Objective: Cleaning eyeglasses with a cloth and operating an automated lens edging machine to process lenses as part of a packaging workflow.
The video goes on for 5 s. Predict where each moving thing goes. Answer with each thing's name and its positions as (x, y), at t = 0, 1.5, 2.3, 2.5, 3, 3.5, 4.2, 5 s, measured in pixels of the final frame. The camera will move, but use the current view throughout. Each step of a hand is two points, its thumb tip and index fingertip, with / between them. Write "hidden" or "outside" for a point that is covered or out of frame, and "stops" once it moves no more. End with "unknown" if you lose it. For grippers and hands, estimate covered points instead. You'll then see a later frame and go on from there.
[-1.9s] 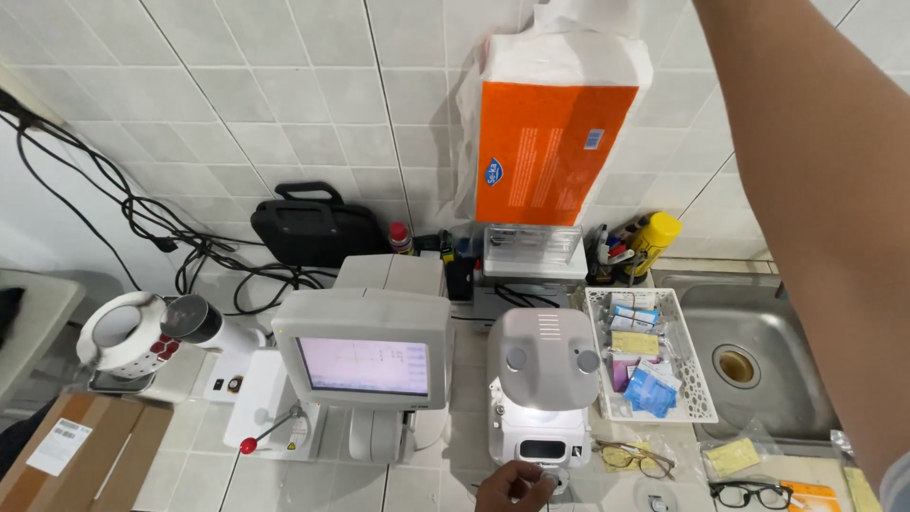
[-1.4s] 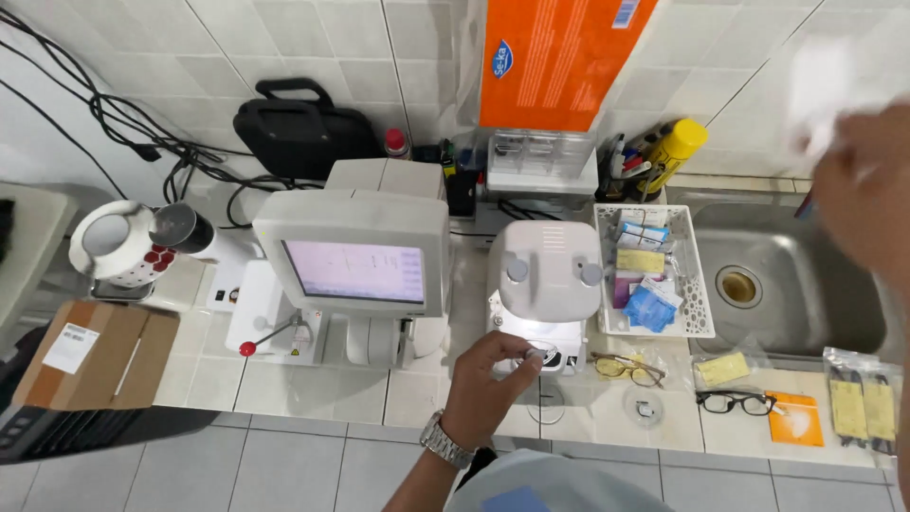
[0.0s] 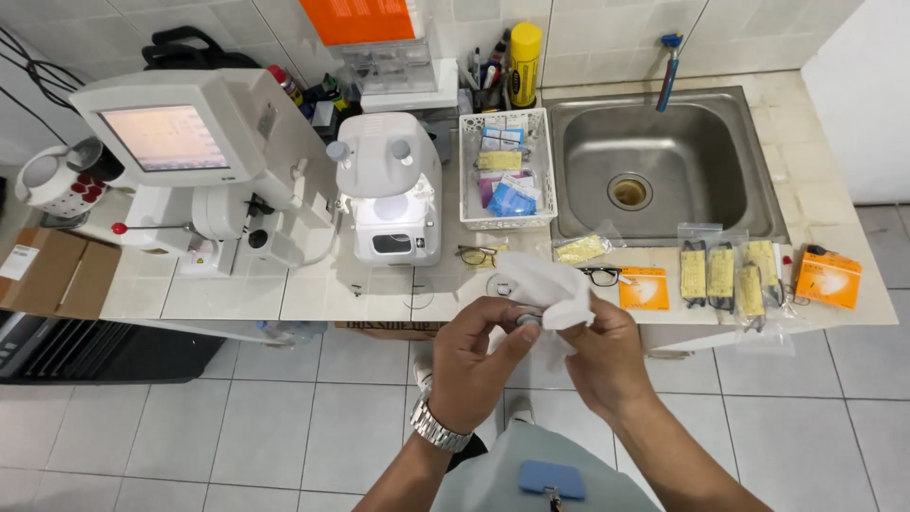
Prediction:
white tissue: (546, 287) (531, 349) (498, 313) (502, 316) (516, 339) (472, 300) (485, 291) (478, 285)
small cut clear lens: (526, 319) (520, 328) (497, 320) (502, 316) (512, 306) (499, 271) (483, 240) (538, 308)
thin brown eyeglass frame: (481, 256) (481, 256) (481, 256) (481, 256) (481, 256) (481, 256) (479, 237) (543, 332)
small grey lens block: (528, 320) hidden hidden hidden (512, 310) (499, 271) (514, 285) (541, 308)
left hand: (532, 328)/(527, 314) (527, 337)/(520, 322) (481, 326)/(483, 307) (503, 330)/(497, 317) (499, 324)/(495, 316) (468, 294)/(459, 290) (474, 289)/(475, 270) (505, 278)/(515, 262)
right hand: (556, 318)/(553, 295) (534, 340)/(528, 327) (510, 333)/(505, 327) (524, 329)/(522, 336) (521, 317)/(525, 307) (503, 275)/(506, 268) (492, 245)/(492, 244) (550, 309)/(542, 303)

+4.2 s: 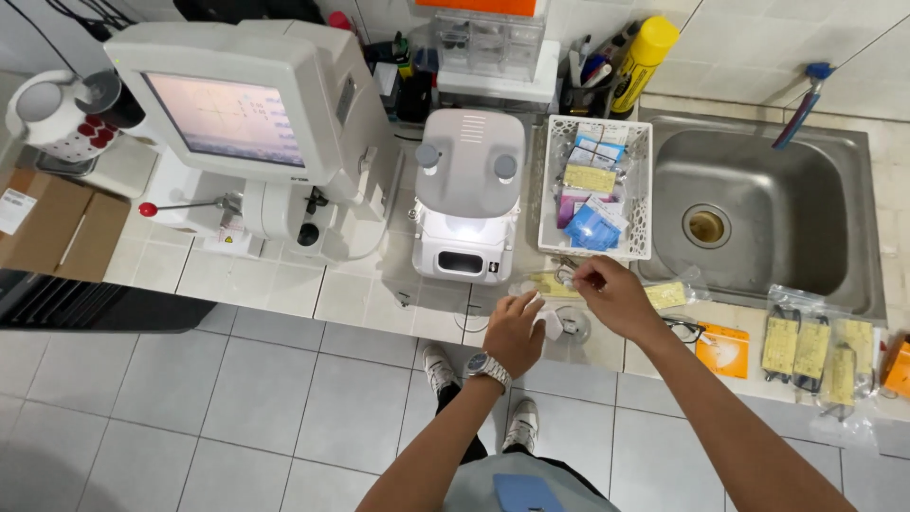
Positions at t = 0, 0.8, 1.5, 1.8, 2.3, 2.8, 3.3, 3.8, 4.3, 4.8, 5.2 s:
white tissue: (549, 324) (583, 355) (643, 409) stops
small cut clear lens: (567, 277) (665, 408) (642, 454) (637, 458) (627, 446) (632, 444) (633, 447) (622, 443) (621, 436) (617, 440) (635, 405)
thin brown eyeglass frame: (563, 273) (675, 443) (674, 486) (672, 493) (657, 478) (657, 475) (661, 473) (644, 458) (643, 458) (637, 459) (656, 425)
small grey lens block: (608, 346) (668, 409) (642, 453) (637, 458) (627, 444) (634, 441) (633, 445) (622, 445) (621, 436) (617, 442) (635, 407)
left hand: (540, 323)/(543, 301) (636, 370)/(644, 348) (622, 446)/(631, 431) (620, 450)/(622, 430) (610, 436)/(620, 424) (618, 444)/(625, 430) (614, 450)/(620, 436) (600, 442)/(594, 447) (601, 440)/(595, 443) (597, 444)/(589, 451) (612, 406)/(612, 408)
right hand: (578, 286)/(576, 283) (681, 414)/(669, 402) (660, 465)/(647, 446) (652, 469)/(641, 449) (640, 472)/(636, 454) (646, 461)/(641, 454) (648, 463)/(640, 457) (631, 473)/(642, 478) (638, 456)/(629, 458) (635, 460)/(625, 468) (656, 431)/(636, 421)

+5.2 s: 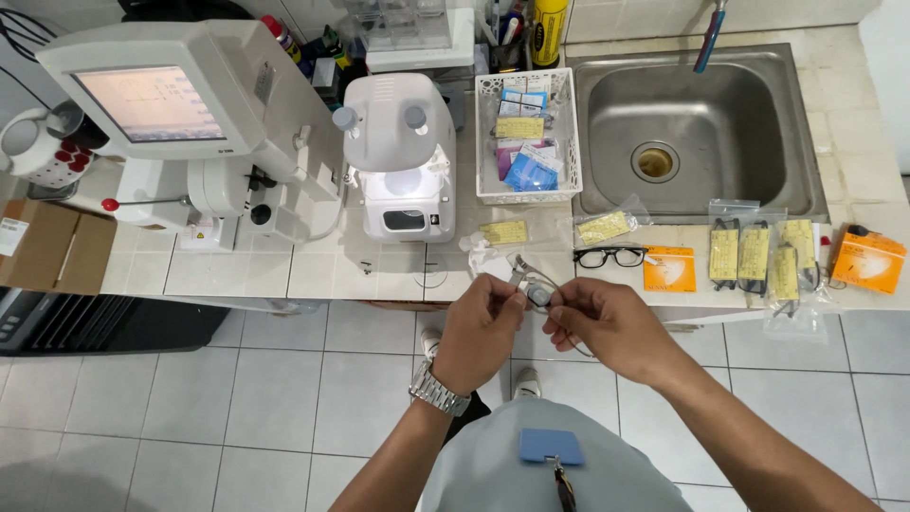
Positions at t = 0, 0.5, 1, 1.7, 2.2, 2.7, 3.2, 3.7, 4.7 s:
small cut clear lens: (539, 294) (557, 246) (564, 242) (564, 251) (554, 261) (552, 266) (562, 271) (561, 274) (570, 279)
thin brown eyeglass frame: (553, 304) (575, 260) (580, 258) (581, 267) (571, 277) (569, 279) (579, 265) (579, 269) (591, 276)
small grey lens block: (539, 296) (559, 248) (565, 244) (567, 254) (555, 264) (553, 269) (563, 274) (563, 275) (570, 282)
left hand: (514, 296)/(518, 300) (538, 251)/(539, 251) (540, 247)/(540, 256) (556, 268)/(552, 270) (550, 278)/(542, 292) (547, 285)/(546, 299) (542, 275)/(558, 306) (544, 284)/(558, 308) (540, 285)/(546, 293)
right hand: (559, 314)/(547, 312) (578, 268)/(566, 267) (584, 268)/(572, 263) (570, 283)/(569, 275) (559, 293)/(559, 287) (560, 296)/(559, 292) (599, 281)/(573, 269) (599, 281)/(570, 267) (634, 262)/(580, 260)

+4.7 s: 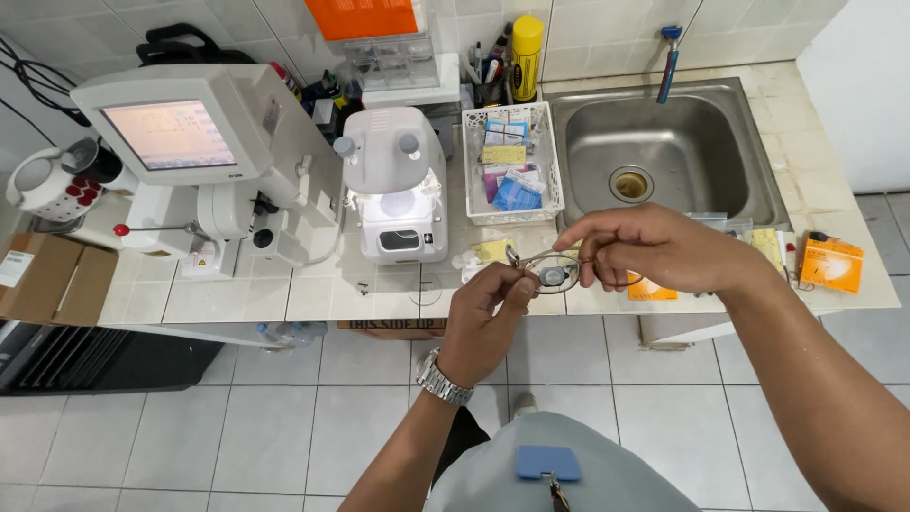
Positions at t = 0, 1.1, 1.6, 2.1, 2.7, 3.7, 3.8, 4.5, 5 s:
small cut clear lens: (553, 273) (438, 312) (450, 272) (466, 223) (556, 227) (554, 240) (553, 236) (547, 237) (515, 233)
thin brown eyeglass frame: (572, 269) (437, 313) (454, 284) (475, 247) (553, 258) (557, 272) (557, 268) (549, 268) (525, 256)
metal pliers: hidden (529, 100) (541, 35) (615, 184) (590, 239) (579, 245) (578, 242) (573, 243) (602, 217)
small grey lens block: (553, 276) (439, 315) (451, 275) (466, 226) (556, 230) (554, 245) (554, 242) (548, 242) (538, 253)
left hand: (526, 279)/(532, 288) (432, 302)/(449, 305) unknown
right hand: (609, 254)/(561, 256) (523, 107)/(529, 99) (555, 23)/(555, 22) (624, 174)/(620, 149) (605, 252)/(578, 206) (616, 231)/(579, 222) (611, 231)/(582, 221) (605, 236)/(584, 225) (592, 232)/(583, 232)

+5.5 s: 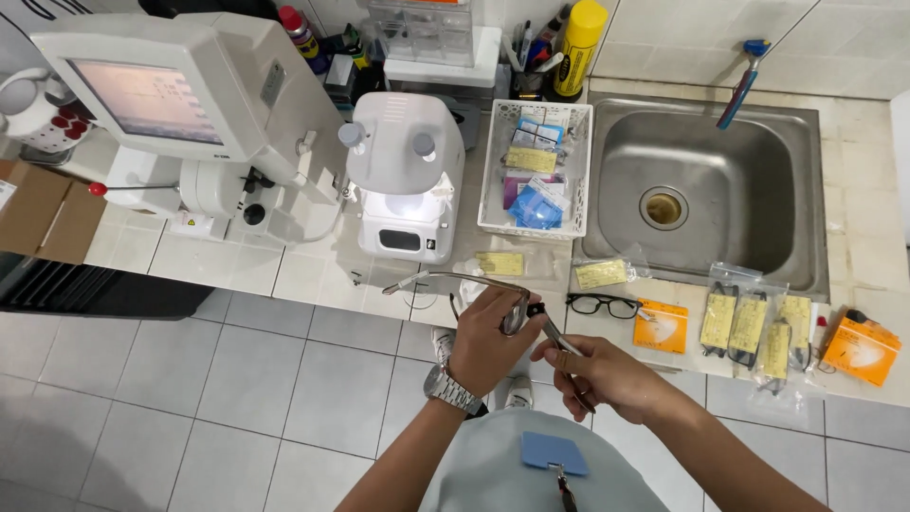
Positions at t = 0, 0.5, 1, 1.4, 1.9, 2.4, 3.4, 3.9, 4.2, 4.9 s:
small cut clear lens: (515, 316) (458, 292) (400, 283) (404, 249) (398, 253) (441, 292) hidden hidden hidden hidden
thin brown eyeglass frame: (498, 302) (439, 285) (388, 285) (400, 254) (389, 251) (418, 288) (322, 242) (332, 230) (335, 224) (341, 225)
metal pliers: (560, 346) (525, 299) (545, 57) (531, 69) (521, 67) stops
small grey lens block: (535, 307) (481, 294) (437, 283) (444, 249) (435, 242) (477, 264) (364, 225) (368, 214) (367, 208) (358, 197)
left hand: (543, 319)/(535, 299) (474, 285)/(470, 273) (430, 282)/(437, 280) (437, 244)/(448, 242) (429, 245)/(436, 238) (471, 275)/(467, 264) (355, 223)/(364, 229) (359, 204)/(364, 215) (362, 203)/(367, 204) (360, 205)/(364, 199)
right hand: (545, 349)/(535, 362) (521, 294)/(514, 305) (547, 52)/(548, 69) (543, 76)/(544, 73) (484, 199)/(475, 209) (489, 269)/(482, 275) (371, 226)/(374, 228) (372, 204)/(375, 214) (372, 200)/(375, 213) (358, 189)/(365, 208)

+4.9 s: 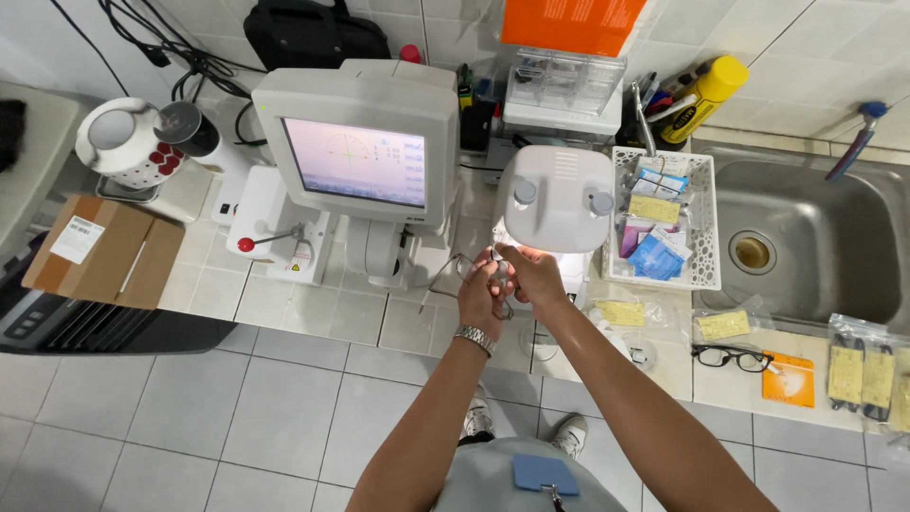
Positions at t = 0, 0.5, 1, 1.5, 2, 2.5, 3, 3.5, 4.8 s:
small cut clear lens: hidden (500, 341) (619, 359) (630, 319) (626, 316) (626, 316) (626, 316) (626, 316) hidden
thin brown eyeglass frame: (469, 282) (504, 349) (645, 375) (644, 321) (643, 318) (643, 318) (643, 318) (643, 318) hidden
large round clear lens with block: (638, 356) (638, 356) (638, 356) (638, 356) (638, 356) (637, 353) (818, 494) outside outside
left hand: (494, 262)/(491, 253) (505, 318)/(515, 315) (643, 358)/(627, 343) (645, 343)/(615, 308) (591, 363)/(593, 351) (598, 362)/(593, 340) (634, 355)/(626, 341) outside outside
right hand: (498, 246)/(503, 266) (528, 366)/(521, 373) (682, 398)/(676, 405) (668, 318)/(666, 321) (668, 349)/(661, 324) (623, 371)/(646, 339) (788, 503)/(823, 470) outside outside

